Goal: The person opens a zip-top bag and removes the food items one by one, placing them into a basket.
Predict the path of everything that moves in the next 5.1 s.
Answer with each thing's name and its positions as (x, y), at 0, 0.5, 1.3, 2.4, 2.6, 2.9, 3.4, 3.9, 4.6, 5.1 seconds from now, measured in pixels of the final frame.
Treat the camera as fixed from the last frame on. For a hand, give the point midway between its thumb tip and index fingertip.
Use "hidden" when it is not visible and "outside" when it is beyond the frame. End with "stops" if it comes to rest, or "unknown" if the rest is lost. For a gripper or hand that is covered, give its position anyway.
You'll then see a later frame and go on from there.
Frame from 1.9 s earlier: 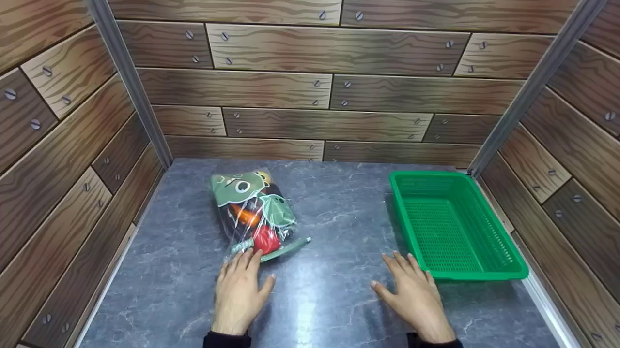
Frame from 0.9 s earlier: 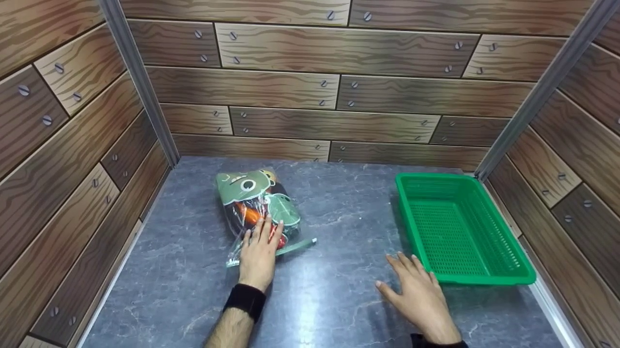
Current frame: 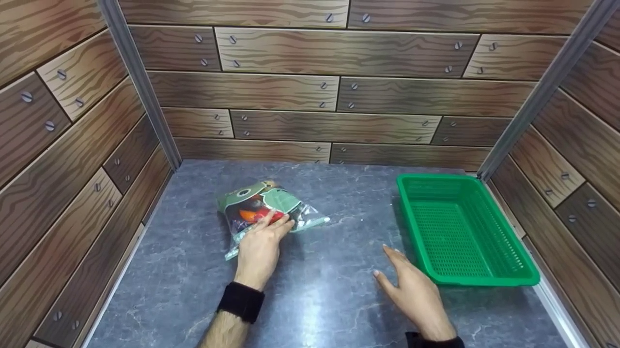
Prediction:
clear zip-top bag with green cartoon print: (266, 212) (289, 228) (319, 261) (326, 272) (328, 272) (330, 272) (323, 266) (314, 254) (310, 250) (315, 253)
red bell pepper: (271, 217) (285, 229) (312, 254) hidden hidden hidden hidden (308, 237) (309, 239) (315, 243)
left hand: (297, 230) (313, 229) (332, 239) (350, 241) (358, 239) (362, 240) (335, 238) (285, 226) (278, 231) (296, 238)
right hand: (385, 262) (368, 243) (366, 240) (361, 240) (359, 242) (357, 243) (371, 238) (388, 235) (378, 232) (376, 225)

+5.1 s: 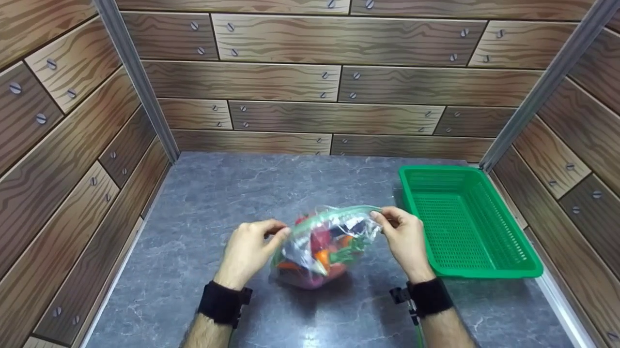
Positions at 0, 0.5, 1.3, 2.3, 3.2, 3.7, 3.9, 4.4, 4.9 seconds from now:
clear zip-top bag with green cartoon print: (318, 247) (341, 262) (334, 243) (319, 217) (308, 204) (303, 201) stops
red bell pepper: (318, 237) (339, 264) (326, 236) (309, 207) (314, 197) (323, 209) stops
left hand: (298, 232) (328, 267) (321, 246) (306, 204) (325, 201) (324, 205) stops
right hand: (379, 218) (385, 220) (377, 211) (366, 206) (361, 204) (345, 217) (341, 219) (335, 219) (333, 221)

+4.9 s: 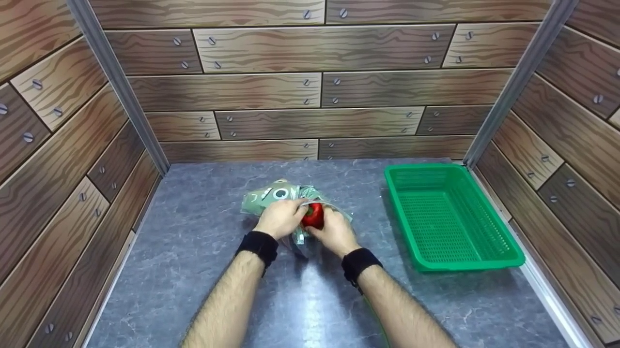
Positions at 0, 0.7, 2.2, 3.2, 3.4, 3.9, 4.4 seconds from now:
red bell pepper: (313, 216) (314, 223) (429, 215) (423, 237) stops
left hand: (317, 207) (311, 205) (294, 180) stops
right hand: (322, 223) (323, 227) (435, 218) (427, 223) (413, 213) (365, 211) (333, 216)

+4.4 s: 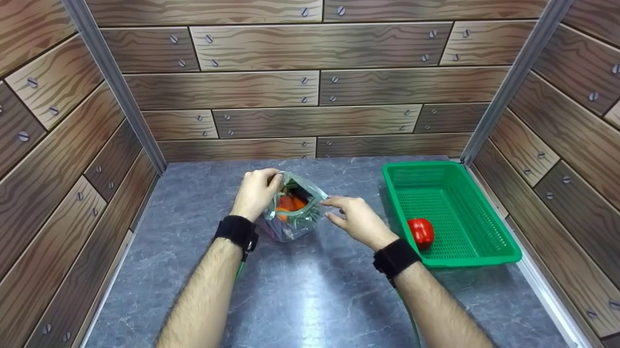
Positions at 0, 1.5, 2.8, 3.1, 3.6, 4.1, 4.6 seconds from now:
right hand: (332, 213) (357, 206) (337, 206) (330, 210) stops

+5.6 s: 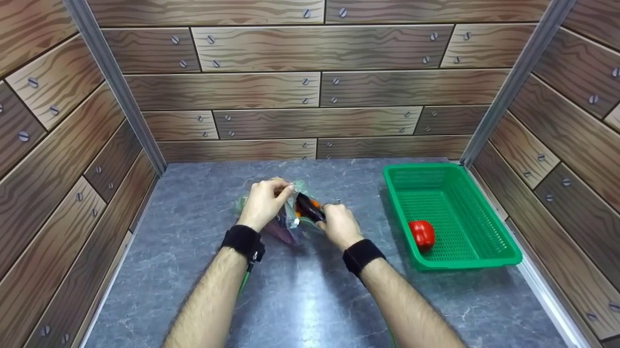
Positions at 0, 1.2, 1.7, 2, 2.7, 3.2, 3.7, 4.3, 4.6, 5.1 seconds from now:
dark purple eggplant: (310, 210) (328, 199) (345, 189) (368, 176) (431, 192) (434, 209) (433, 218) (432, 224) stops
left hand: (304, 191) (302, 188) (296, 184) (294, 183) (295, 184) stops
right hand: (329, 223) (352, 209) (370, 197) (393, 187) (447, 200) (450, 217) (449, 223) (421, 200) (403, 193) (370, 192)

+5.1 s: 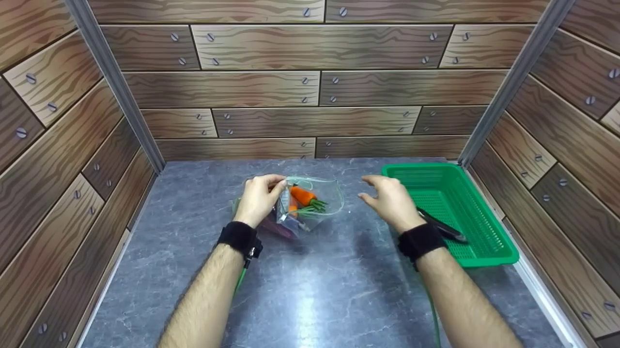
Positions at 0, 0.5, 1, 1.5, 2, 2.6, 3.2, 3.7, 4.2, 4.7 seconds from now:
orange carrot with green top: (303, 196) (303, 196) (303, 196) (304, 198) (306, 200) (311, 209) (309, 205) (312, 202) (319, 197) (325, 193)
left hand: (297, 185) (297, 185) (299, 186) (300, 187) (300, 191) (302, 197) (301, 194) (299, 193) stops
right hand: (369, 191) (342, 197) (328, 203) (327, 210) (328, 220) (332, 230) (330, 221) (330, 207) (342, 199) (352, 193)

